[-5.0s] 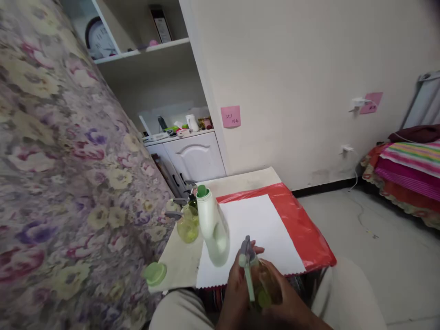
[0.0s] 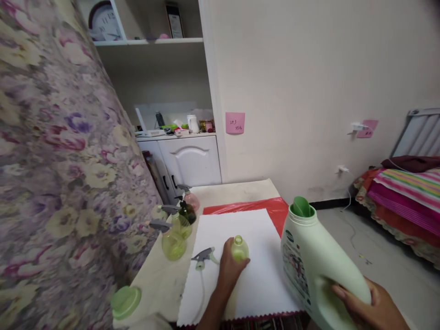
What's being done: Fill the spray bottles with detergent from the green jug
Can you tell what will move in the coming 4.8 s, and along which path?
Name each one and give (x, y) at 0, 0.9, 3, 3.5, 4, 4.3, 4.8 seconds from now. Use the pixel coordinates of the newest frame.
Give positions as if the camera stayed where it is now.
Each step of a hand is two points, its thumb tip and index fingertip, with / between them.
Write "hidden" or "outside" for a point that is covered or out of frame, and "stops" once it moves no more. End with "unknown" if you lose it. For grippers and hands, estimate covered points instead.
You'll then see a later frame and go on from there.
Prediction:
pale green detergent jug: (320, 270) (296, 269) (304, 261) stops
round yellow-green spray bottle body: (239, 251) (231, 253) stops
left hand: (247, 260)/(235, 239) (237, 247)/(239, 236) stops
right hand: (330, 286)/(337, 295) (285, 261)/(298, 273) (275, 247)/(287, 250) (275, 247)/(288, 250) unknown

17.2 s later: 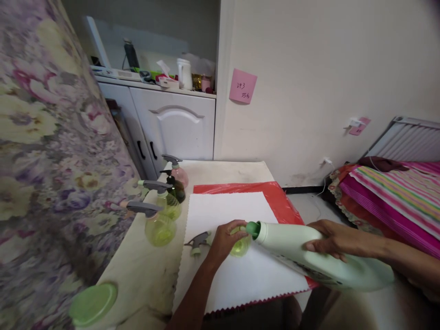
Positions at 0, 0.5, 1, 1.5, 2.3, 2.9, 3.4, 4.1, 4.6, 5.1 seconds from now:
pale green detergent jug: (317, 257) (316, 243) (266, 197) (259, 198) (266, 204) stops
round yellow-green spray bottle body: (239, 242) (238, 240) (239, 238) (239, 237) (244, 242) (244, 242) (245, 245) (264, 263) stops
grey and pale green spray head with tube: (199, 241) (199, 241) (199, 241) (199, 241) (199, 241) (198, 245) (206, 238) (227, 220) (244, 214) (252, 236)
left hand: (247, 233)/(249, 226) (245, 233)/(248, 224) (243, 232)/(247, 224) (242, 234)/(245, 223) (194, 259)/(188, 253) (201, 251)/(195, 258) unknown
right hand: (307, 248)/(309, 251) (318, 223)/(329, 235) (289, 194)/(286, 213) (279, 203)/(274, 217) (295, 233)/(291, 228) (248, 259)/(247, 227) (242, 259)/(242, 229) (261, 281)/(258, 243) stops

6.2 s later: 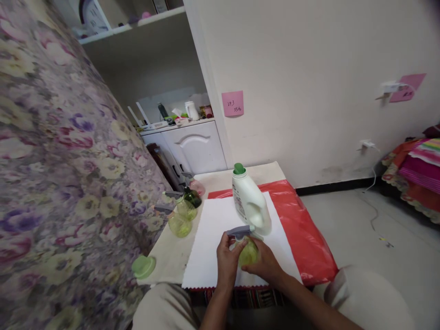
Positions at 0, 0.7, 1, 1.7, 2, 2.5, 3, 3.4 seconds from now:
round yellow-green spray bottle body: (248, 253) (247, 258) (247, 259) (249, 269) (254, 271) (251, 268) (259, 273) (251, 259)
grey and pale green spray head with tube: (239, 233) (245, 239) (245, 239) (239, 234) (237, 232) (229, 234) (232, 239) (232, 234)
left hand: (245, 240)/(240, 235) (246, 246)/(245, 238) (245, 247)/(246, 237) (242, 241)/(245, 231) (242, 241)/(246, 233) (238, 240)/(241, 230) (245, 245)/(249, 238) (244, 237)/(246, 230)
right hand: (245, 268)/(245, 238) (245, 272)/(245, 238) (247, 273)/(246, 238) (254, 278)/(244, 245) (260, 262)/(243, 249) (258, 261)/(242, 249) (263, 250)/(243, 264) (257, 235)/(241, 244)

